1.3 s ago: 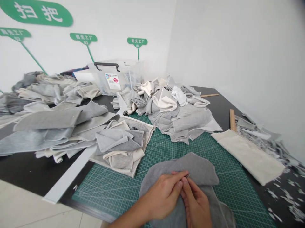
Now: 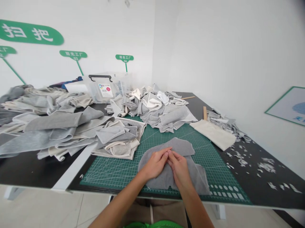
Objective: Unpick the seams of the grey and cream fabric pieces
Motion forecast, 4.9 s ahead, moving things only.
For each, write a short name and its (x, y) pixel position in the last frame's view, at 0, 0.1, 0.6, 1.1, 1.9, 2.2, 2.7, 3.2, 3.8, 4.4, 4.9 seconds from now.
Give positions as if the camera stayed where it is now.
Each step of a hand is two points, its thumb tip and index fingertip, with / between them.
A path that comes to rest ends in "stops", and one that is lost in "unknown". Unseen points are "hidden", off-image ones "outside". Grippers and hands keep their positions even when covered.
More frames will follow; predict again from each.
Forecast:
dark grey fabric piece: (173, 166) (173, 166) (173, 166) (173, 166) (173, 166) (173, 166) (168, 164) (170, 155) (167, 130) (114, 133) (114, 133)
blue-handled thread snips: hidden hidden hidden hidden hidden hidden (129, 155) (120, 164) (118, 163) (118, 162) (120, 163)
left hand: (168, 153)/(174, 147) (169, 153)/(174, 147) (169, 153)/(174, 147) (169, 154)/(174, 147) (168, 154)/(174, 147) (165, 151)/(169, 144) (134, 155)/(135, 144) (125, 161)/(127, 151) (121, 162)/(124, 153) (121, 163)/(123, 152) (123, 165)/(124, 153)
right hand: (168, 151)/(165, 150) (168, 151)/(165, 150) (168, 151)/(165, 150) (168, 152)/(165, 150) (168, 152)/(166, 150) (172, 152)/(169, 148) (163, 182)/(160, 154) (161, 167)/(154, 158) (165, 119)/(164, 111) (107, 116)/(105, 107) (145, 161)/(143, 158)

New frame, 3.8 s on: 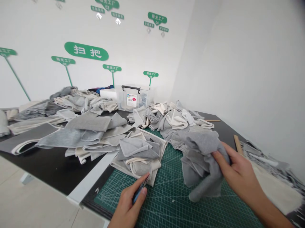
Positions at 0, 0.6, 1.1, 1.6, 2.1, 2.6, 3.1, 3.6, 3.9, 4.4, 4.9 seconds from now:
dark grey fabric piece: (201, 160) (138, 147) stops
blue-handled thread snips: (141, 189) (141, 187) (143, 190) (143, 190) (143, 190) (143, 192) (143, 191) (143, 191) (144, 190) (155, 206) (154, 207)
tiny thread scrap: hidden (170, 195) (170, 195) (171, 196) (194, 177) outside hidden hidden hidden hidden hidden
left hand: (145, 190)/(147, 176) (145, 191)/(147, 176) (146, 194)/(148, 177) (147, 194)/(148, 177) (147, 193)/(148, 177) (147, 196)/(147, 178) (148, 195)/(147, 177) (148, 196)/(148, 177) (148, 196)/(149, 178) (154, 212)/(159, 197) (153, 213)/(157, 205)
right hand: (211, 150)/(207, 139) (141, 130)/(139, 120) (174, 198)/(170, 191) (172, 198)/(170, 200) (198, 181)/(195, 182) outside outside outside (294, 211)/(296, 209) (153, 179)/(150, 179) (97, 193)/(97, 185)

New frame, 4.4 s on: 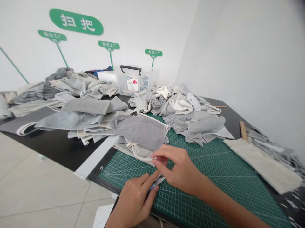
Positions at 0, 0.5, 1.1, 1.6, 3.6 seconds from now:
small white fabric scrap: (102, 168) (102, 168) (97, 166) (104, 140) hidden
left hand: (155, 188)/(160, 177) (154, 190)/(159, 183) (153, 190)/(156, 185) (154, 188)/(160, 174) unknown
right hand: (155, 161)/(152, 161) (101, 170)/(100, 164) (101, 167)/(102, 168) (109, 146)/(107, 148) (219, 132)/(215, 130)

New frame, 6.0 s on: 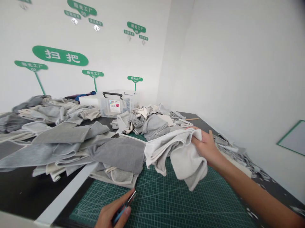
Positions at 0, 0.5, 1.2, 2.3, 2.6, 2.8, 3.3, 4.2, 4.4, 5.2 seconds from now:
blue-handled thread snips: (125, 206) (131, 200) (168, 169) (169, 170) (168, 168) (169, 170) (170, 170) (178, 177) stops
light grey and white fabric piece: (176, 152) (166, 188) (172, 183) (173, 180) (174, 178) (175, 178) (174, 178) stops
left hand: (131, 208)/(133, 191) (137, 202)/(138, 183) (175, 169)/(175, 162) (170, 174)/(173, 169) (169, 172)/(171, 163) (170, 174)/(172, 166) (170, 174)/(173, 164) (177, 182)/(183, 172) stops
right hand: (188, 134)/(183, 130) (190, 208)/(175, 190) (184, 211)/(175, 182) (189, 177)/(190, 181) (194, 181)/(187, 173) (193, 182)/(186, 173) (192, 183)/(185, 175) (190, 186)/(183, 180) stops

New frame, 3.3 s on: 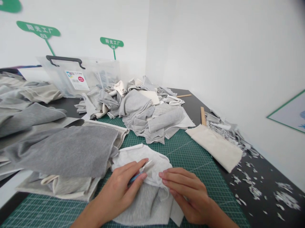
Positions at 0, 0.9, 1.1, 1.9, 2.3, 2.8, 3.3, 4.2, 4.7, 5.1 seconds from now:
blue-handled thread snips: (142, 170) (152, 184) (152, 184) (154, 183) (144, 170) (141, 166) (140, 161) (144, 172) (144, 170) (142, 168)
light grey and white fabric piece: (147, 186) (143, 186) (143, 186) (143, 185) (145, 185) (146, 185) (146, 185) (152, 185) stops
left hand: (143, 177)/(148, 161) (150, 191)/(160, 175) (150, 191)/(160, 174) (150, 190)/(161, 174) (144, 177)/(150, 162) (141, 172)/(146, 158) (139, 170)/(144, 156) (142, 179)/(149, 163) (142, 178)/(149, 166) (142, 175)/(147, 160)
right hand: (174, 190)/(162, 183) (169, 196)/(158, 191) (170, 196)/(158, 191) (170, 198)/(158, 191) (171, 195)/(159, 190) (172, 191)/(162, 187) (175, 188)/(165, 183) (177, 167)/(175, 164) (179, 163)/(172, 157) (179, 162)/(174, 155)

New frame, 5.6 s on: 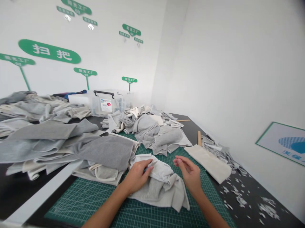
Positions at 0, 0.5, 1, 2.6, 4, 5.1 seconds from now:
blue-handled thread snips: (148, 167) (137, 156) hidden hidden hidden hidden
left hand: (152, 167)/(154, 160) (141, 157)/(144, 152) (145, 162)/(147, 152) (146, 168)/(149, 159) (145, 164)/(147, 165) (146, 165)/(148, 166)
right hand: (178, 162)/(176, 159) (144, 159)/(146, 155) (145, 163)/(143, 164) (144, 163)/(142, 159) stops

